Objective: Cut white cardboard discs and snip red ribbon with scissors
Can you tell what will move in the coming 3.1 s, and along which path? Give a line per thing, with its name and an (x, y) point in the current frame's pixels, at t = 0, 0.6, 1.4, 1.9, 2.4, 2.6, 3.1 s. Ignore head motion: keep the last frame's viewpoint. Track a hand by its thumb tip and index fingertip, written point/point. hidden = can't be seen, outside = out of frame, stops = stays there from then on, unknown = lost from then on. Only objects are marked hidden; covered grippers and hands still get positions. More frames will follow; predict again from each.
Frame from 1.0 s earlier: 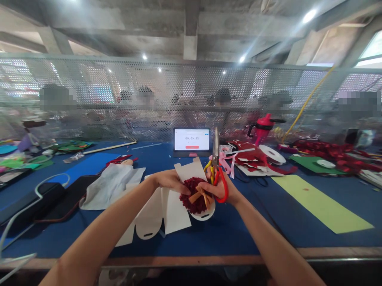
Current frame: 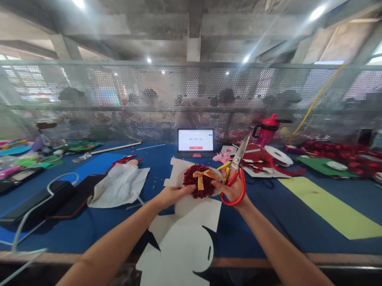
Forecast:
red-handled scissors: (235, 170) (235, 170) (230, 172) (229, 173) stops
dark red ribbon rosette with gold bow: (199, 180) (200, 182) (191, 170) (185, 165) (198, 179) stops
white and red cardboard box blank: (185, 226) (192, 229) (194, 223) (193, 217) (196, 228) stops
left hand: (195, 186)/(197, 181) (196, 188)/(199, 179) (187, 177)/(189, 174) (182, 171)/(186, 170) (194, 185)/(196, 180) stops
right hand: (213, 179)/(224, 179) (212, 179)/(224, 177) (217, 176)/(215, 179) unknown

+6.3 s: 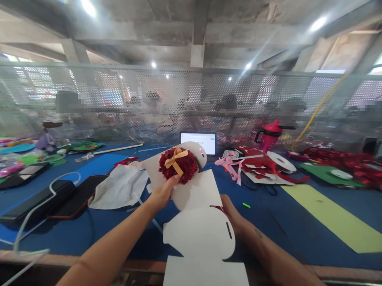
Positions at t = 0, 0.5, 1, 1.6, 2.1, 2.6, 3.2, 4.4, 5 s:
red-handled scissors: (218, 208) (218, 208) (218, 208) (227, 216) (219, 203) (218, 195) (217, 198) (223, 196) (229, 195)
dark red ribbon rosette with gold bow: (178, 165) (178, 165) (178, 165) (184, 169) (183, 168) (182, 170) (181, 173) (181, 177) (182, 181)
white and red cardboard box blank: (197, 216) (197, 217) (197, 217) (194, 218) (186, 220) (180, 221) (172, 221) (166, 223) (164, 225)
right hand: (207, 207)/(204, 204) (207, 206)/(202, 200) (206, 213)/(207, 207) (211, 200)/(204, 196) (209, 200)/(210, 207) (211, 197)/(209, 201) (210, 201)/(213, 205) (217, 205)/(224, 202) (223, 203)/(234, 203)

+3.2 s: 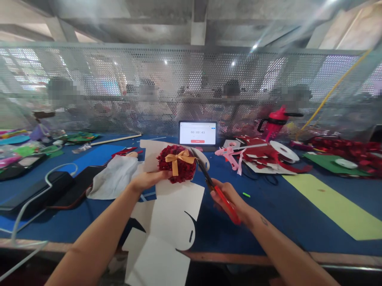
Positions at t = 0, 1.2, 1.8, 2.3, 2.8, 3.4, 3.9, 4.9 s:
red-handled scissors: (215, 189) (221, 187) (228, 186) (229, 186) (231, 187) (235, 190) (240, 195) (244, 197)
dark red ribbon rosette with gold bow: (177, 164) (177, 169) (178, 172) (179, 174) (180, 175) (184, 183) (188, 189) (191, 194)
white and red cardboard box blank: (168, 213) (162, 215) (159, 217) (158, 217) (158, 218) (157, 225) (157, 229) (156, 232)
left hand: (173, 171)/(178, 164) (172, 177)/(180, 169) (173, 182)/(180, 174) (171, 183)/(177, 182) (172, 185)/(177, 182) (176, 191)/(181, 192) (177, 196)/(180, 198) (182, 201)/(181, 202)
right hand: (207, 192)/(211, 196) (215, 196)/(222, 193) (221, 195)/(233, 194) (224, 198)/(235, 192) (223, 195)/(234, 195) (228, 202)/(239, 199) (232, 207)/(249, 204) (240, 211)/(254, 206)

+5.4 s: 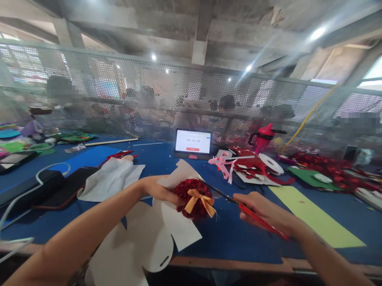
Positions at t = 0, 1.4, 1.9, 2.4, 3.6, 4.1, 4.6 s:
red-handled scissors: (240, 205) (253, 215) (223, 189) (219, 179) (214, 168) (206, 167) (215, 160)
dark red ribbon rosette with gold bow: (194, 199) (190, 194) (198, 198) (198, 191) (191, 166) hidden hidden
white and red cardboard box blank: (149, 230) (143, 217) (147, 216) (148, 201) (167, 159) (172, 166) (177, 169)
left hand: (184, 208)/(187, 205) (180, 199)/(181, 200) (188, 201)/(192, 202) (183, 187)/(187, 181) (187, 169)/(190, 165) (172, 169)/(176, 167) (175, 170)/(179, 170)
right hand: (234, 215)/(248, 216) (249, 229)/(250, 224) (204, 198)/(215, 192) (200, 186)/(211, 184) (194, 166)/(202, 168) (187, 171)/(197, 170) (207, 169)/(213, 160)

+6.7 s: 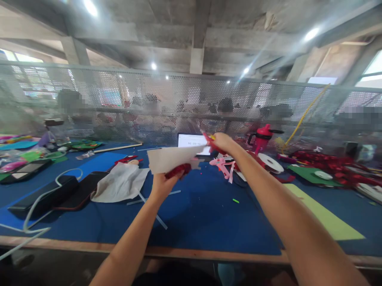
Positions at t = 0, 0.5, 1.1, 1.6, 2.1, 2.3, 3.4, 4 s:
red-handled scissors: (210, 141) (211, 180) (199, 194) (195, 200) (194, 188) (196, 188) (204, 192) (204, 191)
dark red ribbon rosette with gold bow: (178, 176) (168, 168) (162, 166) (165, 167) (171, 171) stops
white and red cardboard box blank: (179, 159) (162, 149) (154, 147) (157, 146) (164, 147) (166, 147) (169, 146) (166, 143)
right hand: (207, 144)/(212, 147) (202, 182)/(205, 186) (190, 200)/(193, 200) (189, 203)/(190, 211) (190, 191)/(195, 200) (193, 190)/(196, 202) (198, 193)/(204, 200) (200, 196)/(207, 199)

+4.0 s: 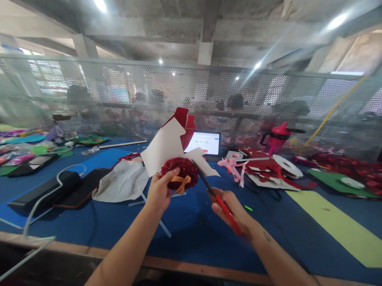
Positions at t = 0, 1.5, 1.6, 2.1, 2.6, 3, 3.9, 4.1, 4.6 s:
dark red ribbon rosette with gold bow: (180, 174) (180, 177) (180, 177) (183, 181) (182, 181) (180, 181) (180, 184) (179, 184) (183, 178)
white and red cardboard box blank: (172, 140) (178, 146) (179, 146) (186, 148) (185, 148) (185, 150) (189, 155) (188, 155) (196, 152)
left hand: (180, 168)/(175, 168) (184, 172)/(179, 170) (184, 172)/(179, 170) (185, 175)/(181, 174) (184, 175)/(180, 173) (184, 177)/(180, 173) (186, 181)/(183, 176) (185, 180)/(183, 176) (189, 177)/(190, 167)
right hand: (211, 204)/(218, 207) (211, 198)/(215, 204) (211, 200)/(215, 204) (220, 207)/(221, 210) (213, 207)/(221, 207) (213, 205)/(223, 207) (214, 203)/(222, 207) (214, 206)/(224, 208) (214, 199)/(220, 204)

